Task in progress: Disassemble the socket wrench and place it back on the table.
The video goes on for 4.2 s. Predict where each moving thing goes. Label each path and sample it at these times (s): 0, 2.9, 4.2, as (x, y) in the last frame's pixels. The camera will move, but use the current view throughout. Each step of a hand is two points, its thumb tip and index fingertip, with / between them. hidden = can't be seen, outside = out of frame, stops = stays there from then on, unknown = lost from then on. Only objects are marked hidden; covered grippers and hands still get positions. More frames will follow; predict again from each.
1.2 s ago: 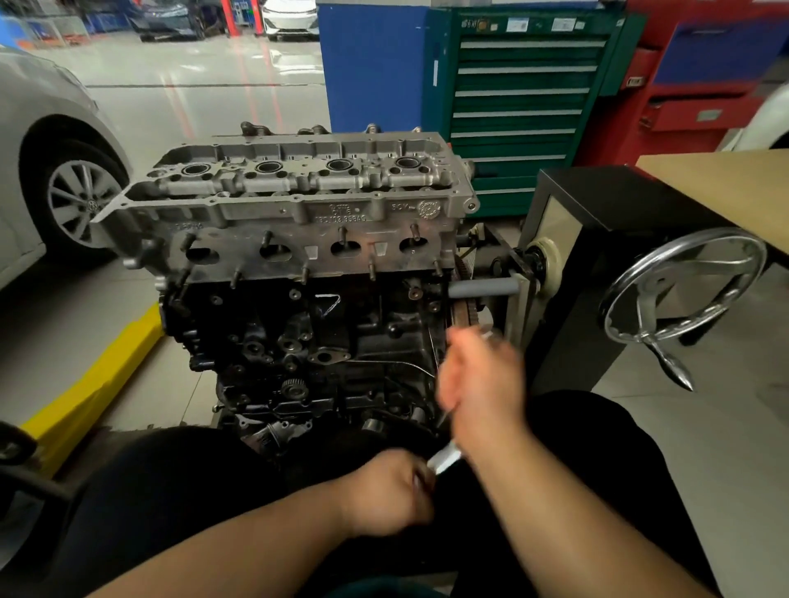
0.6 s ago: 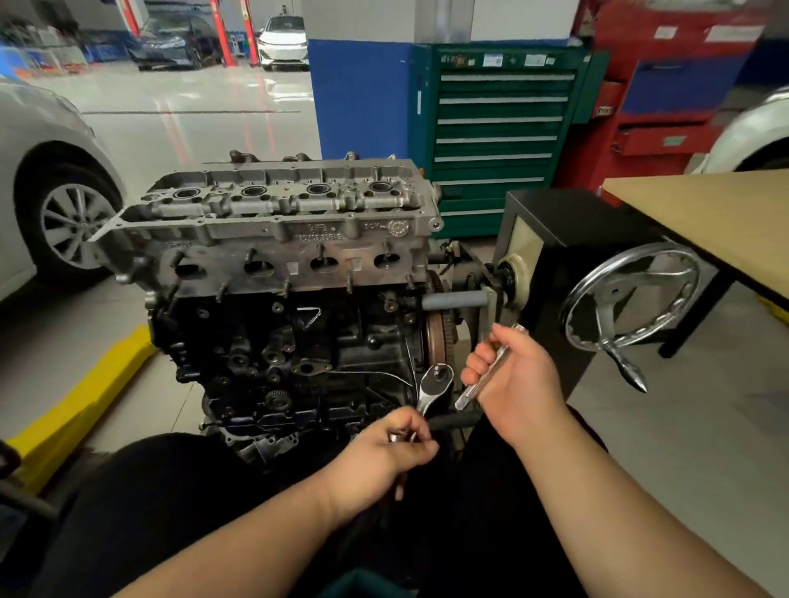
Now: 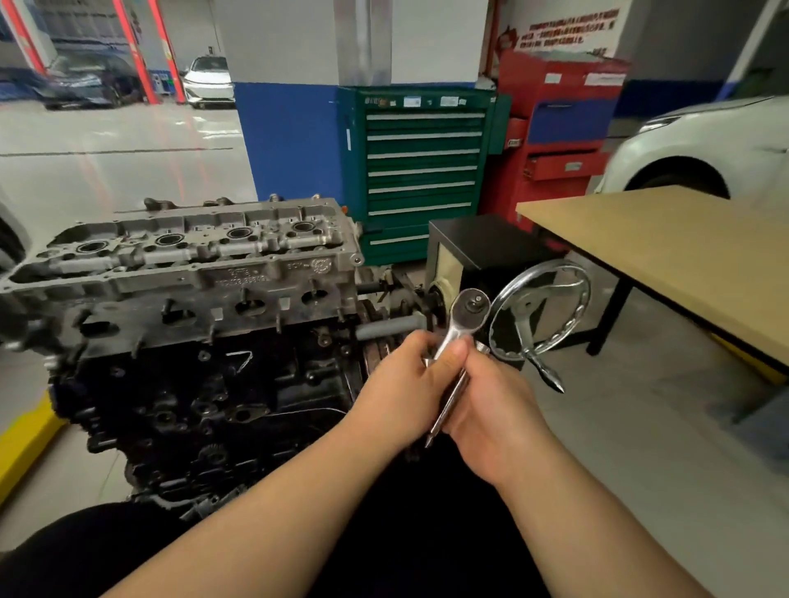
chrome ratchet wrench: (444, 349) outside outside
chrome extension bar: (454, 395) outside hidden
left hand: (464, 336)/(450, 342) outside outside
right hand: (456, 337)/(433, 339) outside outside

